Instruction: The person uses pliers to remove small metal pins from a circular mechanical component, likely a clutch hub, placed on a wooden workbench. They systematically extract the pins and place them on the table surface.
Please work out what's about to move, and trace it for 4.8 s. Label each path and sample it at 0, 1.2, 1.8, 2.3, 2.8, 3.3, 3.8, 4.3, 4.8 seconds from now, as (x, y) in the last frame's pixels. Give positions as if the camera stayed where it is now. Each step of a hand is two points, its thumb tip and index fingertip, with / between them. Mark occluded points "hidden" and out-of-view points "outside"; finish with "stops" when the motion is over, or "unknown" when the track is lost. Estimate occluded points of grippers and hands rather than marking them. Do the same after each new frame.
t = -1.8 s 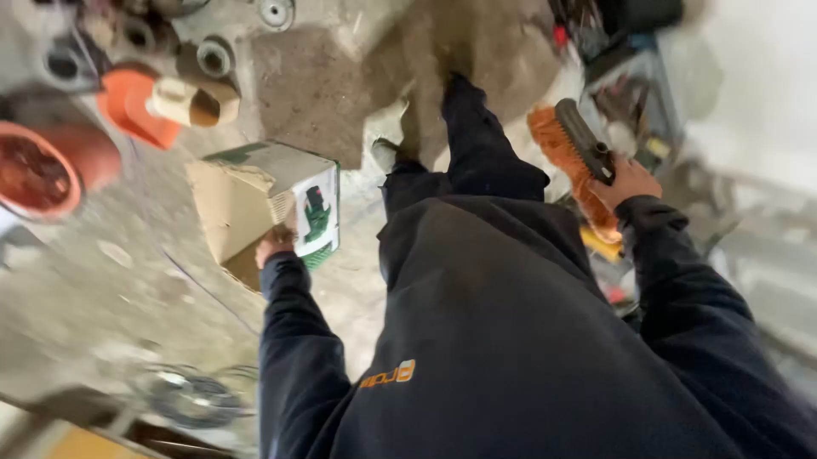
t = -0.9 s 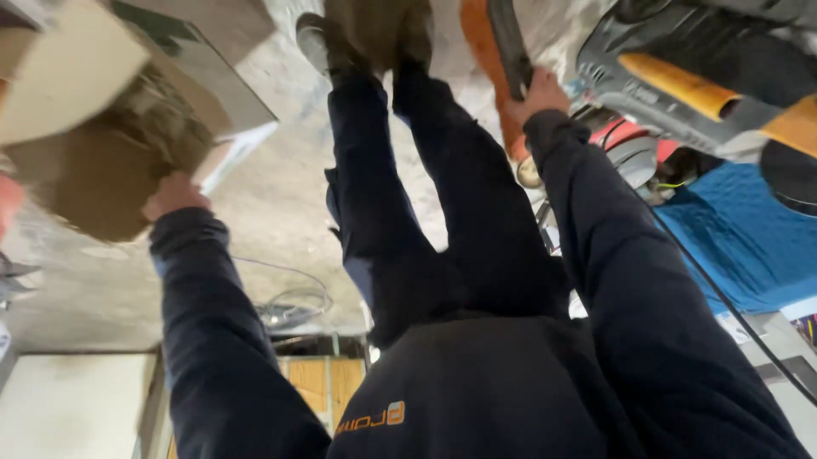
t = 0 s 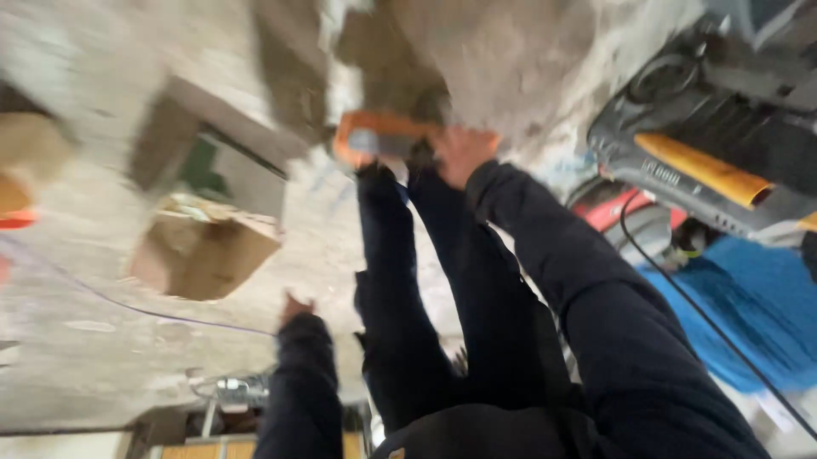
orange-bristled broom head: (406, 143) (268, 43) hidden hidden hidden hidden hidden hidden hidden
round slotted metal stator: hidden outside outside outside outside outside outside (87, 138) (41, 212)
left hand: (319, 289)/(299, 270) (241, 115)/(183, 70) (236, 45)/(207, 5) outside outside outside (33, 71)/outside (171, 130)/(142, 112) (172, 184)/(83, 182)
right hand: (444, 166)/(434, 136) (347, 44)/outside unknown

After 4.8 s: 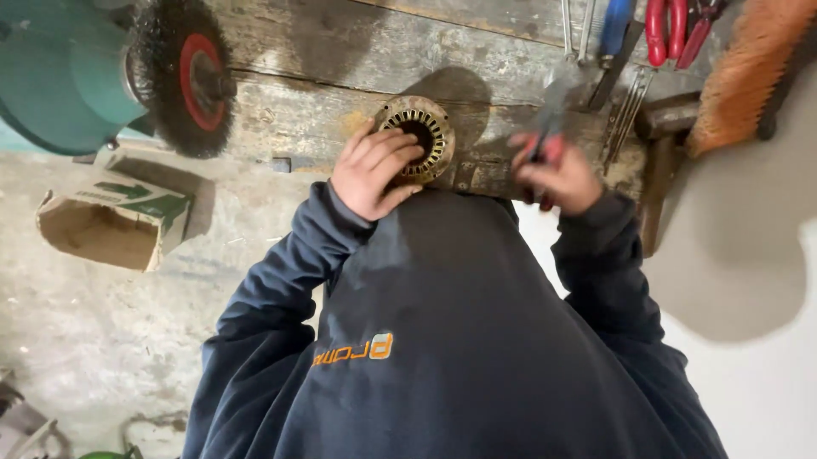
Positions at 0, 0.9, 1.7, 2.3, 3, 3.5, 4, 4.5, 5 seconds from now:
round slotted metal stator: (414, 139) (425, 155) (418, 153) (420, 155) (419, 145) (431, 139) (427, 129) (419, 144) (420, 135)
red and black pliers: (546, 140) (487, 109) (480, 116) (530, 128) (508, 121) (501, 119) (580, 115) (499, 131) (494, 161)
left hand: (416, 187)/(420, 151) (450, 155)/(445, 120) (444, 150)/(436, 120) (447, 166)/(444, 121) (398, 140)/(395, 100) (435, 186)/(428, 134) (451, 166)/(446, 133) (394, 137)/(390, 107) (433, 171)/(430, 135)
right hand: (524, 172)/(518, 157) (482, 130)/(459, 71) (476, 130)/(457, 73) (507, 158)/(496, 132) (494, 145)/(507, 50) (485, 138)/(504, 66) (561, 148)/(610, 101) (480, 154)/(519, 70) (466, 168)/(456, 155)

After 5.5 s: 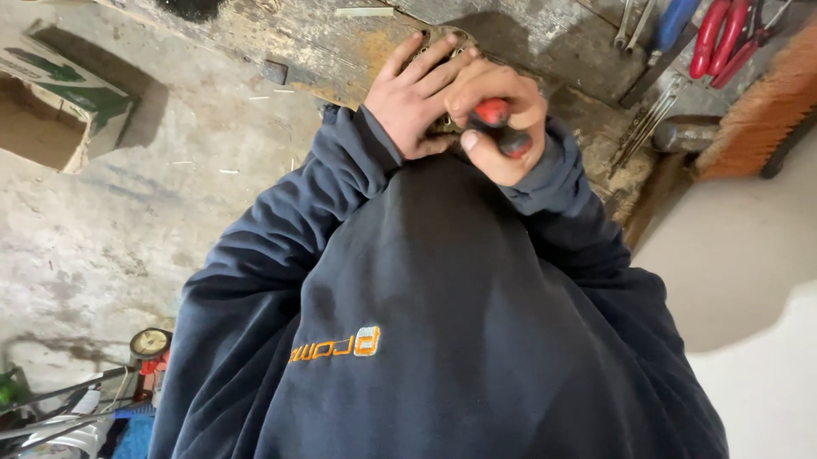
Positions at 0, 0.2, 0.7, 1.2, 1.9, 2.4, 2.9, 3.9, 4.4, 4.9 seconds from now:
round slotted metal stator: (447, 79) (448, 82) (447, 87) (445, 97) (457, 88) (457, 82) (458, 85) (451, 94) (457, 101) (459, 97)
red and black pliers: (494, 125) (500, 125) (515, 114) (647, 186) (549, 108) (537, 114) (537, 144) (614, 131) (541, 126) (542, 142)
thin pale strip: hidden hidden hidden (490, 126) (394, 9) stops
left hand: (446, 147)/(479, 75) (445, 144)/(478, 77) (441, 146)/(476, 81) (447, 155)/(475, 79) (443, 90)/(455, 27) (447, 149)/(478, 100) (448, 149)/(475, 105) (433, 95)/(433, 49) (434, 155)/(479, 84) (437, 148)/(453, 113)
right hand: (465, 131)/(462, 105) (471, 128)/(477, 104) (485, 121)/(493, 90) (606, 175)/(668, 149) (530, 128)/(632, 36) (522, 132)/(611, 57) (507, 139)/(515, 130) (603, 151)/(759, 65) (521, 137)/(628, 67) (525, 142)/(542, 123)

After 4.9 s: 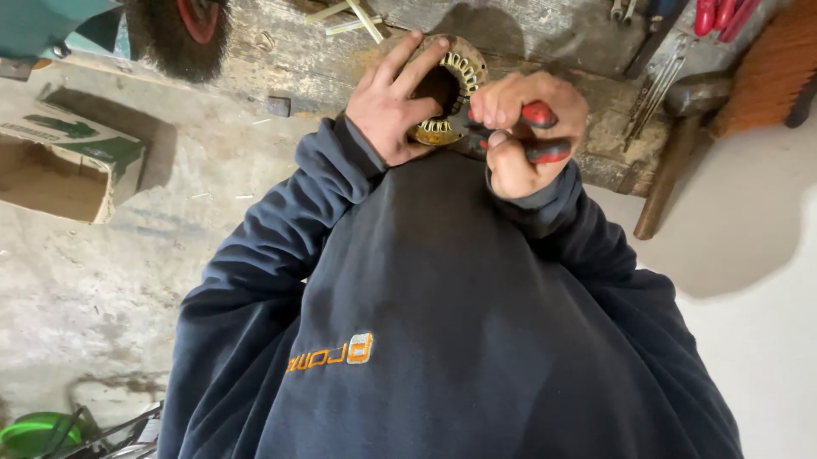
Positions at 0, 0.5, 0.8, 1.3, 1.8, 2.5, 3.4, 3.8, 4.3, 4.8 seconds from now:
red and black pliers: (517, 131) (523, 128) (536, 131) (651, 148) (585, 123) (581, 123) (521, 126) (532, 127) (527, 136) (609, 135)
thin pale strip: hidden hidden hidden (483, 137) (452, 154) outside hidden hidden hidden hidden
left hand: (427, 146)/(436, 110) (426, 149)/(432, 116) (430, 150)/(435, 118) (467, 167)/(480, 108) (459, 173)/(446, 157) (408, 113)/(406, 17) (426, 159)/(431, 118) (431, 156)/(429, 115) (434, 157)/(434, 116) (458, 159)/(461, 128)
right hand: (503, 132)/(510, 113) (499, 130)/(508, 126) (519, 139)/(530, 129) (648, 171)/(794, 123) (590, 128)/(689, 31) (555, 147)/(688, 29) (507, 152)/(591, 49) (516, 146)/(605, 45) (505, 144)/(557, 58) (603, 161)/(708, 84)

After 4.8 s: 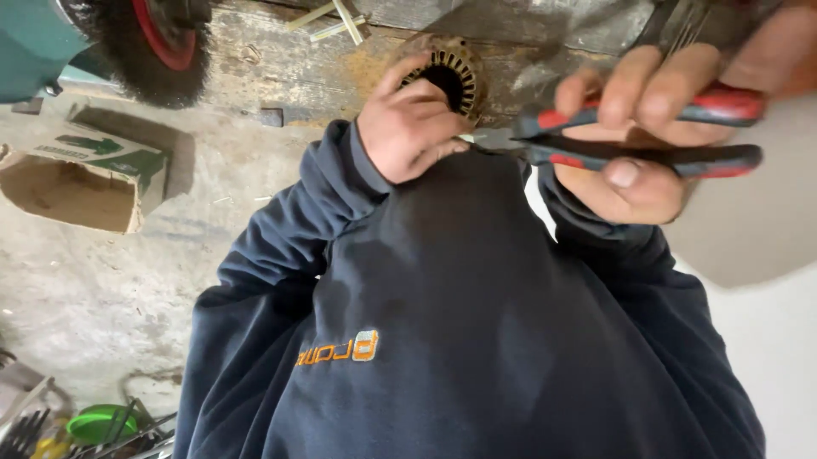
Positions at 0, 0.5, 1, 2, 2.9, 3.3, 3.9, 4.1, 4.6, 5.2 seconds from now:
red and black pliers: (619, 133) (531, 106) (520, 116) (510, 150) (650, 131) (616, 114) (511, 119) (511, 119) (509, 150) (563, 230)
thin pale strip: (467, 138) (412, 19) stops
thin pale strip: hidden hidden hidden hidden (480, 117) (412, 80) (397, 7) stops
left hand: (465, 155)/(467, 123) (430, 140)/(445, 86) (429, 151)/(442, 106) (441, 149)/(442, 110) (455, 148)/(446, 89) (407, 101)/(403, 64) (409, 149)/(431, 110) (415, 150)/(429, 118) (421, 145)/(419, 120) (415, 142)/(424, 125)
right hand: (614, 160)/(729, 76) (515, 126)/(630, 3) (502, 135)/(597, 18) (474, 152)/(486, 119) (619, 156)/(705, 81) (580, 142)/(698, 6) (494, 146)/(593, 35) (492, 145)/(589, 23) (482, 158)/(503, 106) (535, 248)/(571, 241)

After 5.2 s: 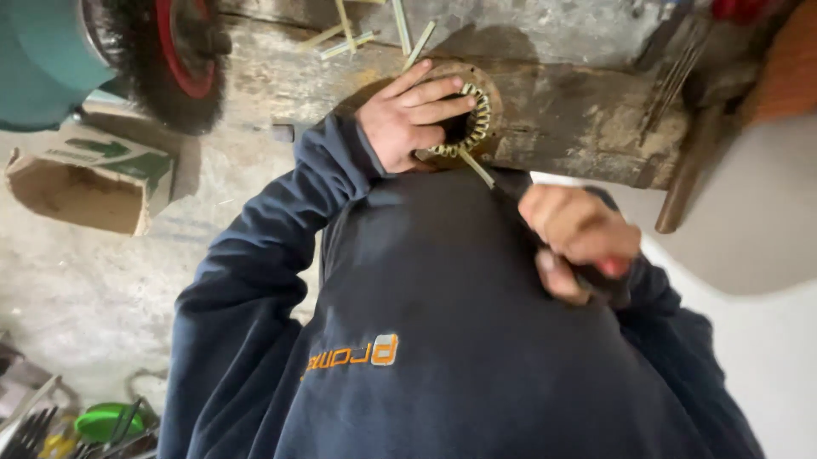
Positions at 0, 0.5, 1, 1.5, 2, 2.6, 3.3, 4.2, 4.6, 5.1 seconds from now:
red and black pliers: (568, 242) (680, 164) (580, 116) (528, 129) (533, 156) (610, 164) (522, 136) (515, 146) (595, 174) (610, 142)
thin pale strip: (476, 168) (515, 106) (410, 106) (357, 65) stops
thin pale strip: hidden hidden hidden hidden hidden (413, 118) (327, 103) (327, 103) (327, 103) hidden
thin pale strip: hidden hidden hidden hidden hidden hidden hidden hidden (457, 155) (382, 30)
left hand: (422, 160)/(431, 144) (456, 158)/(450, 121) (402, 105)/(414, 82) (448, 169)/(464, 120) (444, 167)/(461, 128) (410, 137)/(413, 103) (428, 170)/(448, 133) (427, 173)/(450, 138) (442, 176)/(460, 134) (412, 153)/(412, 80)
right hand: (542, 259)/(577, 252) (654, 186)/(761, 155) (566, 156)/(634, 54) (501, 158)/(589, 55) (507, 176)/(515, 149) (573, 181)/(693, 129) (500, 154)/(573, 58) (497, 165)/(563, 65) (559, 195)/(699, 91) (585, 168)/(650, 85)

